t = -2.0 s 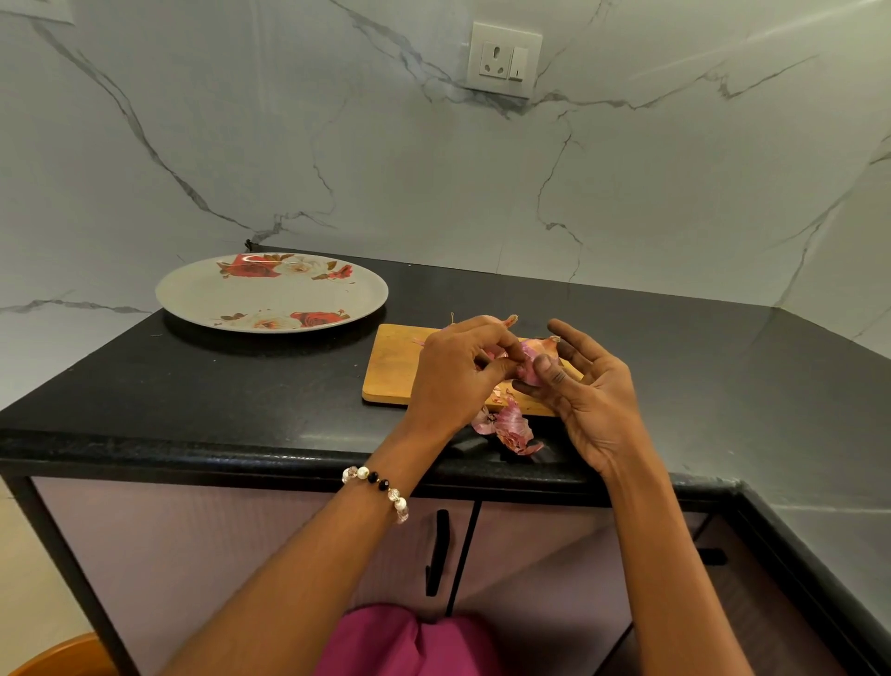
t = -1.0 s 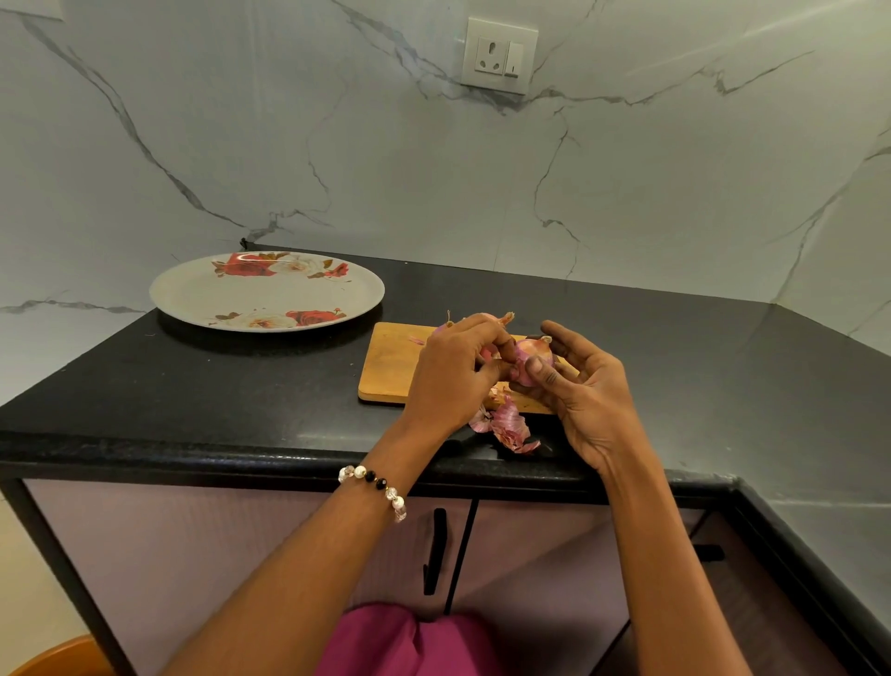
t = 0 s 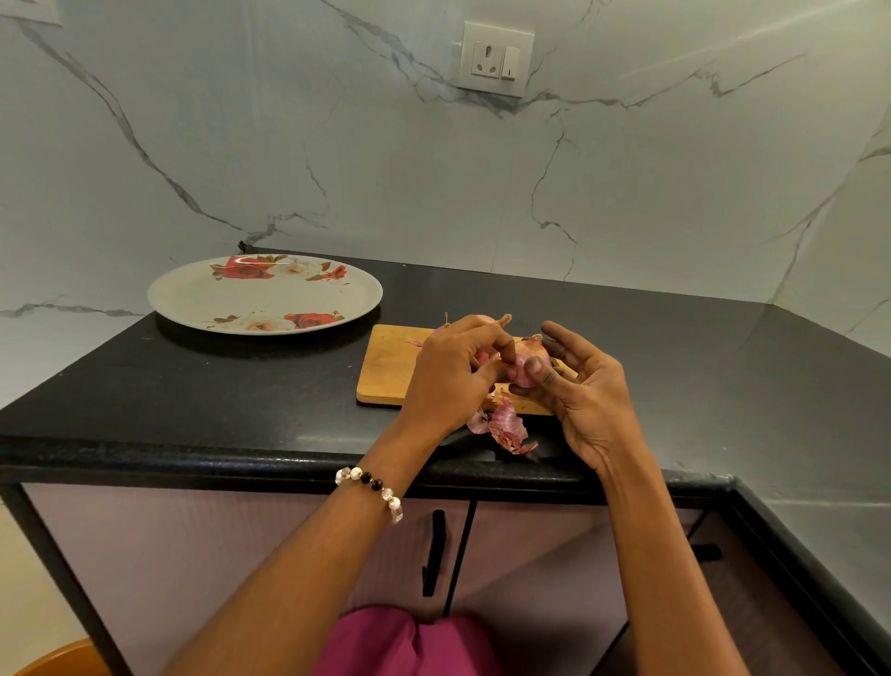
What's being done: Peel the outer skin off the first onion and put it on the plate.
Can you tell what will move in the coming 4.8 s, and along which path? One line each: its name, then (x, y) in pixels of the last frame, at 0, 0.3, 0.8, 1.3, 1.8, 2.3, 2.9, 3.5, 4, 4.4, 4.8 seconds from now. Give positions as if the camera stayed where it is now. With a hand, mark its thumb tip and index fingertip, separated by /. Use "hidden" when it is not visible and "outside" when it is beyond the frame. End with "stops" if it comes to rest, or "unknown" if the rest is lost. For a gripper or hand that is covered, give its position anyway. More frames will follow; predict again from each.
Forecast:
left hand: (510, 366)/(512, 356) (508, 367)/(513, 357) (500, 344)/(505, 311) (515, 359)/(511, 293) (493, 366)/(516, 294) (507, 359)/(513, 285) (487, 364)/(518, 302) (514, 352)/(511, 301) (501, 357)/(511, 296) (490, 364)/(518, 298) (492, 360)/(514, 301)
right hand: (531, 366)/(537, 328) (536, 361)/(542, 324) (551, 349)/(547, 328) (537, 355)/(537, 329) (532, 364)/(536, 331) (535, 359)/(538, 330) (542, 352)/(542, 326) (548, 347)/(541, 328) (539, 356)/(539, 330) (539, 355)/(540, 330) (558, 345)/(552, 332)

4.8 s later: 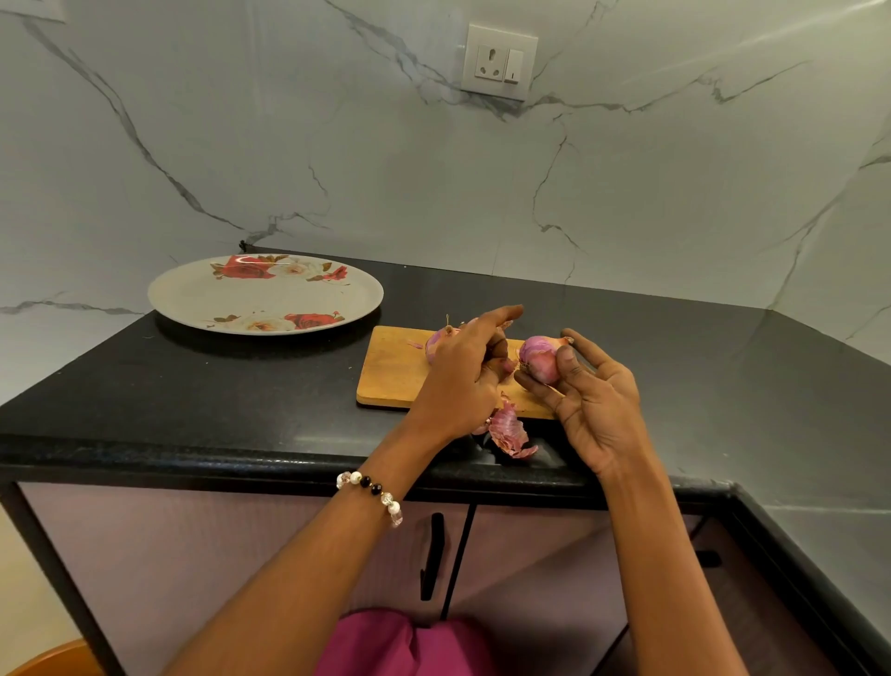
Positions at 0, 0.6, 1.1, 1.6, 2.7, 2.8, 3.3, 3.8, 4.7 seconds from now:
left hand: (493, 363)/(515, 305) (522, 359)/(523, 300) (518, 361)/(523, 293) (516, 361)/(518, 298) (526, 361)/(520, 342) (520, 362)/(517, 342) (510, 369)/(513, 340) (513, 351)/(514, 341) (497, 359)/(506, 344)
right hand: (559, 349)/(553, 336) (547, 352)/(544, 329) (537, 355)/(546, 324) (532, 366)/(546, 330) (535, 370)/(544, 329) (528, 372)/(540, 329) (517, 379)/(534, 334) (527, 371)/(542, 331) (539, 362)/(539, 330)

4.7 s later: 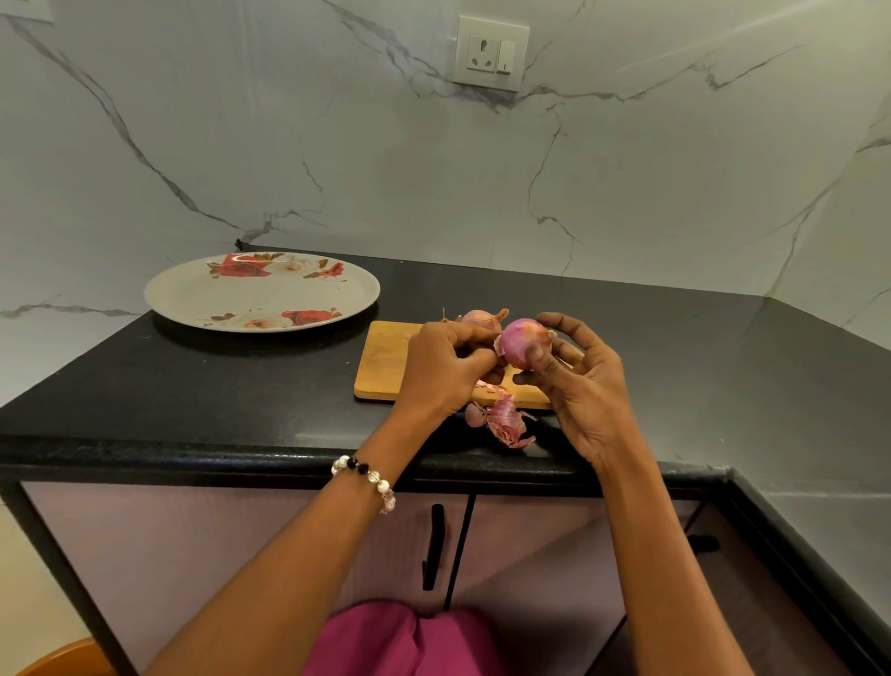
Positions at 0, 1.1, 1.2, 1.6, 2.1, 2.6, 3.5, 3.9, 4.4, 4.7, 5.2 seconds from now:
small red onion: (525, 343) (548, 337) (542, 341) (527, 343) (525, 341) (524, 343) (535, 335) (535, 335) (524, 342) stops
left hand: (493, 350)/(502, 336) (490, 342)/(496, 320) (500, 336)/(498, 320) (513, 351)/(510, 319) (491, 352)/(503, 314) (506, 342)/(502, 328) (488, 336)/(483, 339) (507, 328)/(496, 319) (504, 350)/(501, 325) (494, 351)/(499, 326) (504, 334)/(502, 326)
right hand: (534, 352)/(535, 320) (561, 335)/(549, 317) (548, 337)/(542, 320) (529, 354)/(533, 320) (532, 354)/(536, 319) (514, 360)/(539, 323) (544, 340)/(542, 319) (542, 339)/(542, 315) (522, 361)/(528, 320) stops

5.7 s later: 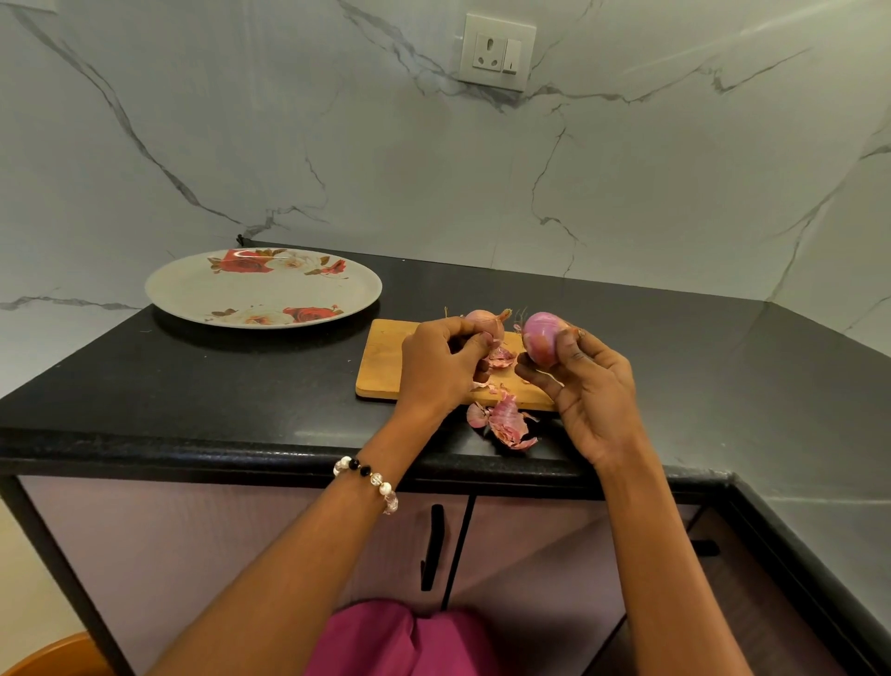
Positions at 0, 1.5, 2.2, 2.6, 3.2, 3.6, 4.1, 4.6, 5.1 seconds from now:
small red onion: (546, 337) (525, 345) (529, 343) (525, 348) (529, 343) (537, 339) (546, 339) (537, 342) (536, 342)
left hand: (485, 331)/(488, 328) (511, 355)/(510, 335) (513, 348)/(511, 332) (509, 356)/(507, 334) (505, 336)/(506, 340) (498, 339)/(502, 346) (503, 337)/(501, 315) (493, 332)/(497, 327) (523, 343)/(514, 326)
right hand: (562, 336)/(542, 329) (525, 357)/(527, 327) (530, 356)/(533, 326) (520, 363)/(529, 330) (523, 358)/(532, 324) (547, 342)/(536, 327) (562, 334)/(543, 328) (558, 337)/(533, 329) (544, 343)/(538, 320)

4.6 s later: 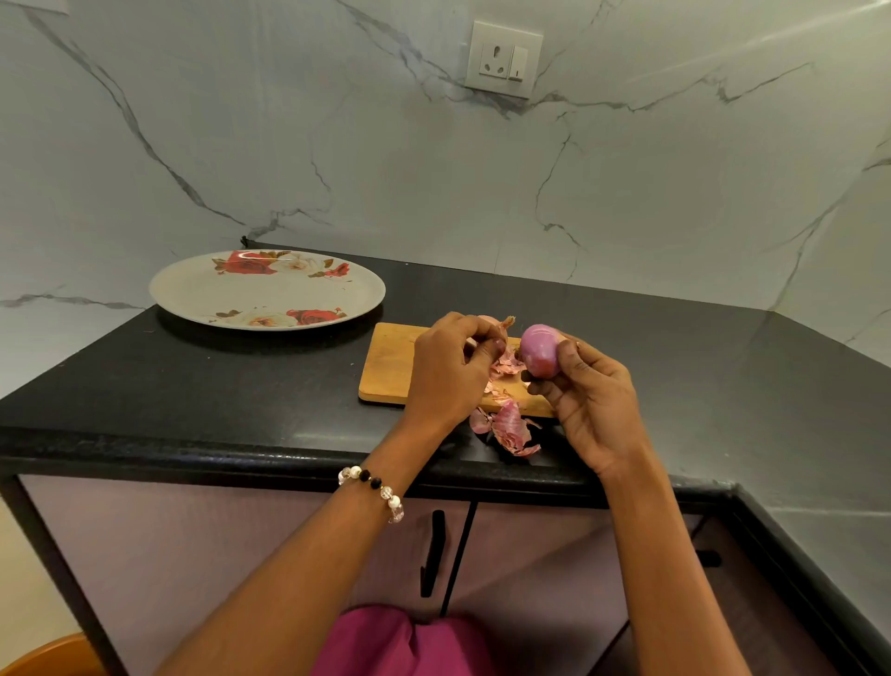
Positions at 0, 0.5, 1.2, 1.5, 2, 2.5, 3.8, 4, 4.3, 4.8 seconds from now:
small red onion: (542, 348) (541, 349) (531, 354) (536, 353) (529, 356) (529, 357) (538, 355) (532, 357) (527, 360) (525, 360)
left hand: (497, 338)/(501, 333) (527, 350)/(519, 332) (498, 357)/(507, 336) (500, 343)/(509, 329) (512, 352)/(508, 342) (508, 359)/(507, 344) (520, 349)/(516, 330) (513, 353)/(511, 332) (509, 357)/(509, 338) (491, 353)/(501, 336)
right hand: (563, 344)/(537, 336) (549, 350)/(543, 327) (528, 368)/(539, 333) (547, 358)/(540, 336) (526, 370)/(536, 336) (525, 372)/(535, 336) (551, 349)/(540, 333) (539, 351)/(533, 332) (532, 359)/(529, 334) (532, 358)/(527, 335)

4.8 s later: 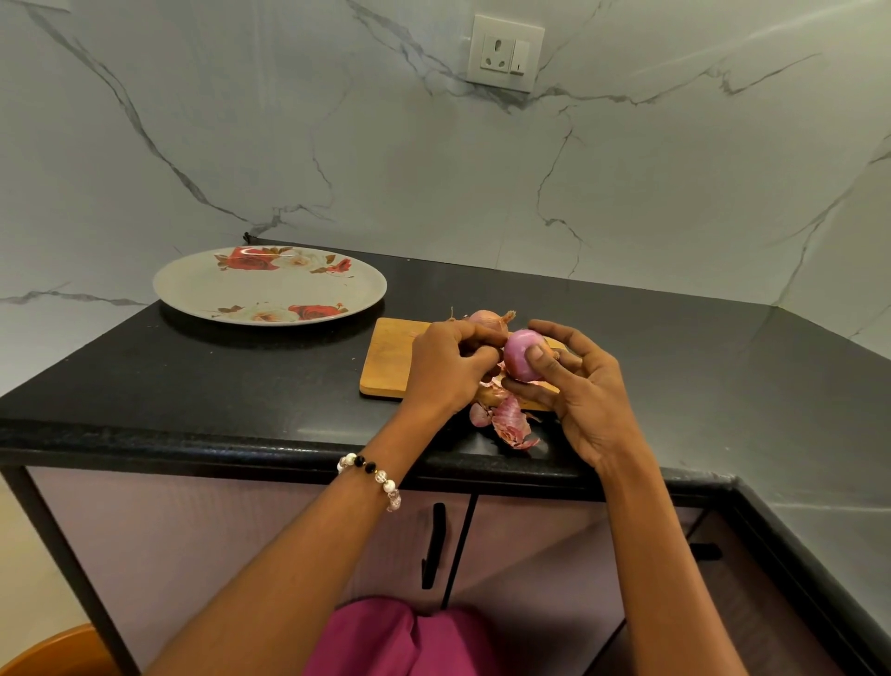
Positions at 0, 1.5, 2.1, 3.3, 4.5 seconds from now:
left hand: (492, 347)/(502, 331) (498, 347)/(511, 315) (519, 337)/(514, 325) (510, 350)/(511, 332) (496, 355)/(506, 338)
right hand: (532, 351)/(527, 329) (530, 358)/(540, 325) (549, 343)/(544, 324) (527, 363)/(539, 332) (525, 366)/(537, 334)

